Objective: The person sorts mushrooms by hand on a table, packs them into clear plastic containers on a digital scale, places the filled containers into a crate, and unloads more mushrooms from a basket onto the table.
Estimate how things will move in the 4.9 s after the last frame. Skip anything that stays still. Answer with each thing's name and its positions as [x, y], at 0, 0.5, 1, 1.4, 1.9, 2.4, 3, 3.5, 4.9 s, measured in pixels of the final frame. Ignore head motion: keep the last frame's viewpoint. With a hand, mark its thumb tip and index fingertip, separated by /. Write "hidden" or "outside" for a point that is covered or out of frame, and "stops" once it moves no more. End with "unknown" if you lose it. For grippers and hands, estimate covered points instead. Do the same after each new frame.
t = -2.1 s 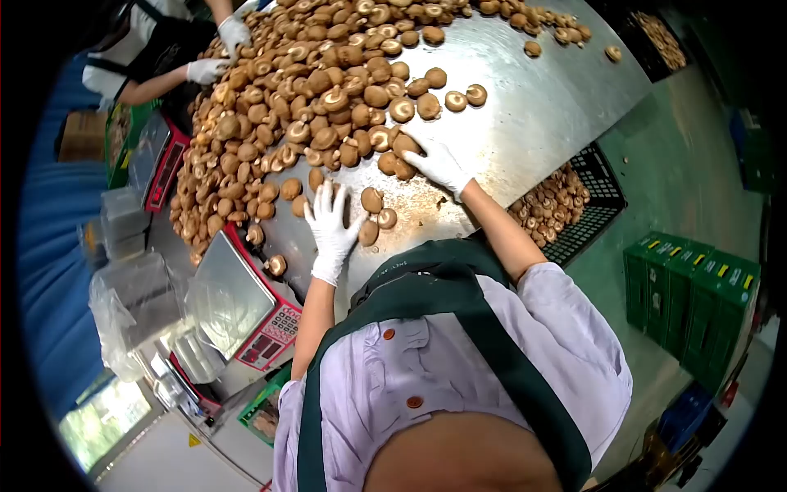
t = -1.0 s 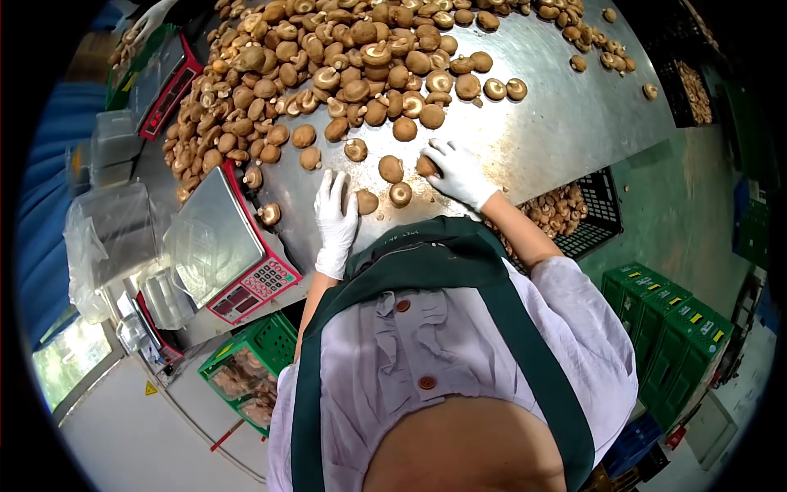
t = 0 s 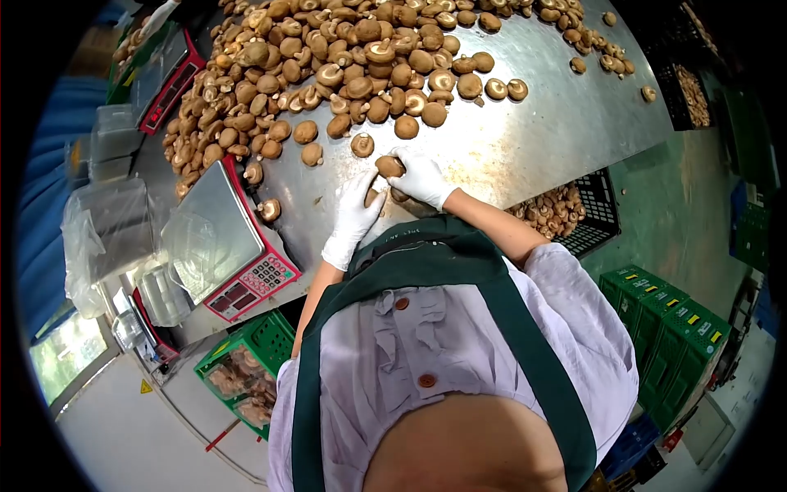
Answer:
brown mushroom: [389, 166] [385, 171] [547, 192] hidden hidden hidden hidden hidden hidden
left hand: [382, 196]/[375, 170] [381, 190]/[375, 174] [366, 168]/[352, 149] [380, 133]/[346, 92] [363, 180]/[361, 153] [385, 148]/[366, 110] [372, 180]/[374, 157] [415, 143]/[418, 102] [360, 151]/[360, 139]
right hand: [389, 180]/[394, 161] [392, 185]/[381, 161] [548, 204]/[546, 185] [447, 116]/[443, 97] [388, 179]/[384, 171] [420, 165]/[418, 145] [444, 154]/[441, 148] [441, 114]/[441, 101] [455, 132]/[466, 107]

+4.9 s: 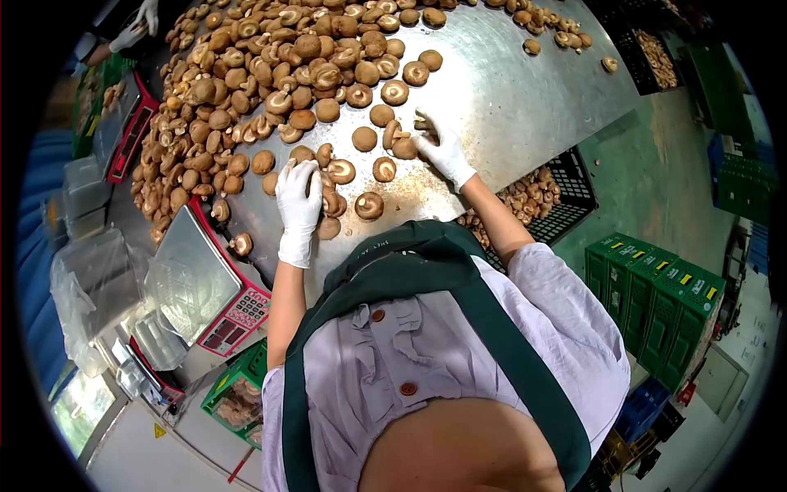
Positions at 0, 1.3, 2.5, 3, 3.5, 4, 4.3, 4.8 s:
brown mushroom: [423, 125] [537, 184] [509, 162] hidden hidden hidden hidden hidden
left hand: [317, 175]/[314, 163] [293, 185]/[289, 173] [301, 190]/[285, 179] [318, 104]/[294, 74] [350, 157]/[347, 153] [350, 117]/[341, 90] [324, 171]/[322, 146] [277, 189]/[277, 175]
right hand: [408, 141]/[417, 111] [533, 198]/[540, 168] [506, 174]/[509, 157] [383, 79]/[388, 50] [370, 158]/[366, 150] [384, 102]/[384, 85] [388, 126]/[390, 115] [337, 126]/[335, 95]

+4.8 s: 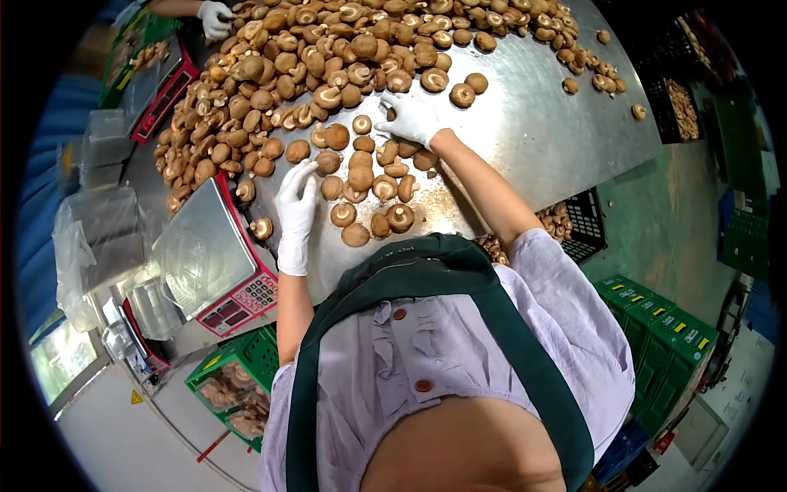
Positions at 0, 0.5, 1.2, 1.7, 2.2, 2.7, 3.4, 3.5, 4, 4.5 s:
small bunch of brown mushrooms: hidden hidden [382, 143] [357, 136] [450, 130] [442, 136] hidden hidden hidden hidden
left hand: [313, 180]/[315, 165] [308, 196]/[309, 185] [319, 187]/[320, 175] [321, 193]/[321, 182] [351, 170]/[352, 158] [379, 142]/[375, 127] [400, 167]/[404, 133] [371, 166]/[374, 134] [327, 206]/[309, 184] [368, 203]/[334, 169]
right hand: [380, 130]/[382, 99] [375, 125]/[371, 117] [377, 145]/[373, 134] [356, 155]/[353, 134] [452, 129]/[456, 127] [438, 130]/[442, 128] [528, 166]/[532, 149] [482, 159]/[484, 142] [444, 110]/[446, 93] [405, 144]/[409, 107]

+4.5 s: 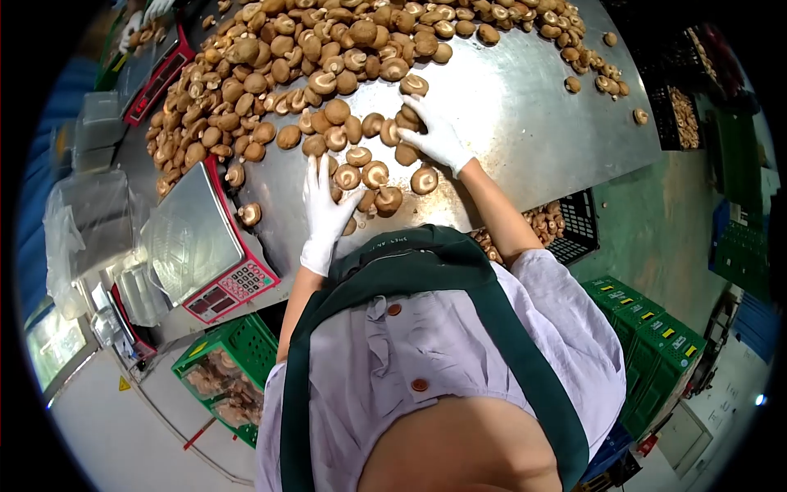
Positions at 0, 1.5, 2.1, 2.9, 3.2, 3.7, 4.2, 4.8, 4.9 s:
handful of brown mushrooms: [363, 178] [369, 172] [351, 152] [351, 156] [329, 168] [155, 277] [175, 264] [175, 264] [179, 259]
left hand: [359, 192]/[325, 156] [362, 199]/[335, 138] [360, 187]/[335, 130] [356, 183]/[337, 134] [332, 198]/[311, 148] [170, 303]/[134, 271] [161, 283]/[146, 272] [161, 272]/[147, 267] [166, 268]/[149, 261]
right hand: [400, 134]/[406, 96] [392, 194]/[405, 138] [373, 160]/[354, 115] [367, 159]/[354, 137] [348, 171]/[343, 153] [167, 269]/[153, 258] [192, 220]/[188, 208] [288, 150]/[280, 129] [266, 155]/[264, 127]

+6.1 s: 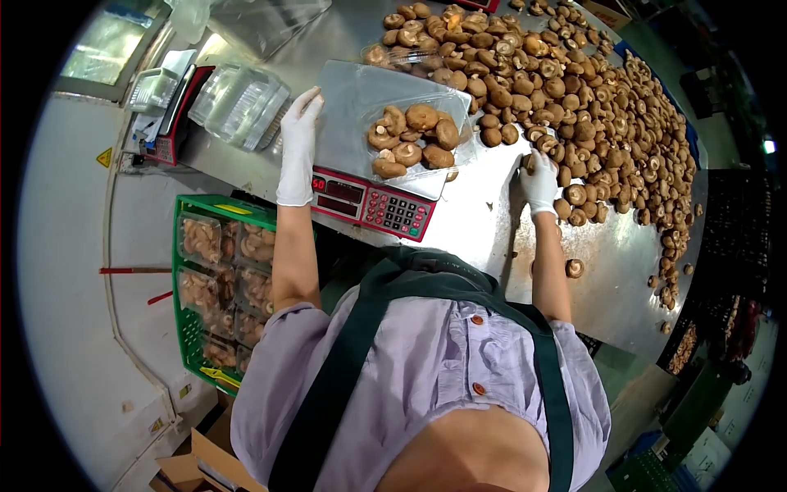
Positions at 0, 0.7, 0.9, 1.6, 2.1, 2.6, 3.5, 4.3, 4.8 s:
clear plastic clamshell container: [414, 139] [414, 139] [414, 139] [414, 139] [414, 139] [414, 139] [416, 141] [383, 225] [261, 271]
handful of brown mushrooms: [412, 139] [412, 139] [412, 139] [412, 139] [412, 139] [412, 139] [414, 137] [383, 227] [262, 271]
large brown mushroom: hidden [552, 169] [552, 169] [527, 141] [420, 145] [415, 157] [413, 155] [351, 251] hidden
left hand: [318, 97]/[318, 90] [331, 101]/[331, 91] [331, 100]/[330, 91] [328, 108]/[328, 99] [329, 105]/[330, 95] [316, 80]/[315, 74] [375, 178]/[371, 166] [336, 235]/[308, 214] [232, 312]/[238, 289]
right hand: [525, 168]/[534, 150] [525, 185]/[535, 175] [536, 179]/[545, 175] [531, 149]/[524, 153] [458, 148]/[436, 125] [534, 178]/[531, 165] [472, 163]/[470, 162] [437, 205]/[433, 204] [333, 288]/[324, 278]

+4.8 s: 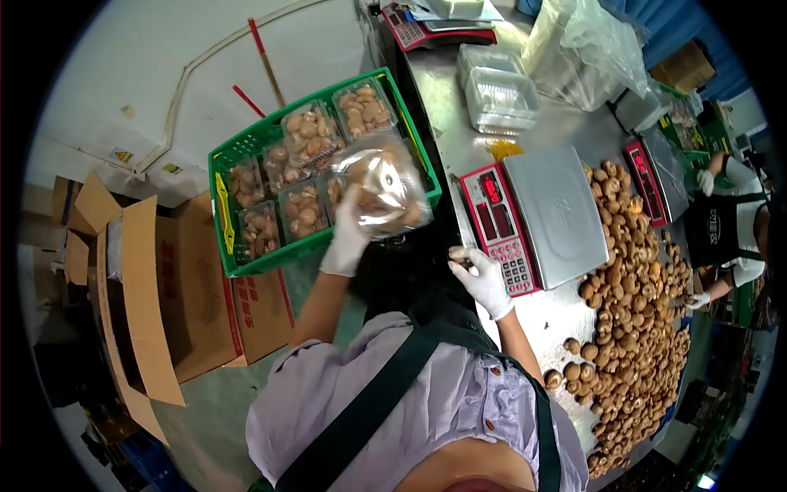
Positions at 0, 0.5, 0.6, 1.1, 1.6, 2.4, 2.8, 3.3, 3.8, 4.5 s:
clear plastic clamshell container: [381, 187] [266, 151] [277, 153] [277, 153] hidden hidden hidden hidden hidden hidden
clear plastic clamshell container: [502, 101] [502, 101] [502, 101] [502, 101] [494, 93] [536, 71] [559, 226] [567, 222] stops
handful of brown mushrooms: [381, 188] [266, 151] [277, 153] [277, 153] hidden hidden hidden hidden hidden hidden
handful of brown mushrooms: hidden hidden hidden hidden [578, 371] [578, 371] [578, 371] [578, 371] [584, 367] [593, 351]
left hand: [354, 183]/[372, 176] [277, 147]/[251, 147] [316, 116]/[300, 105] [500, 117]/[492, 108] [487, 90]/[477, 89] [530, 79]/[532, 73] [538, 241]/[557, 238] [564, 370]/[595, 350] [574, 380]/[609, 359] [584, 364]/[616, 346]
right hand: [451, 265]/[454, 252] [500, 274]/[498, 272] [505, 277]/[503, 275] [533, 315]/[533, 312] [536, 356]/[533, 352] [533, 388]/[554, 402] [541, 411]/[551, 417] [566, 401]/[575, 404] [588, 387]/[605, 378] [597, 371]/[617, 358]

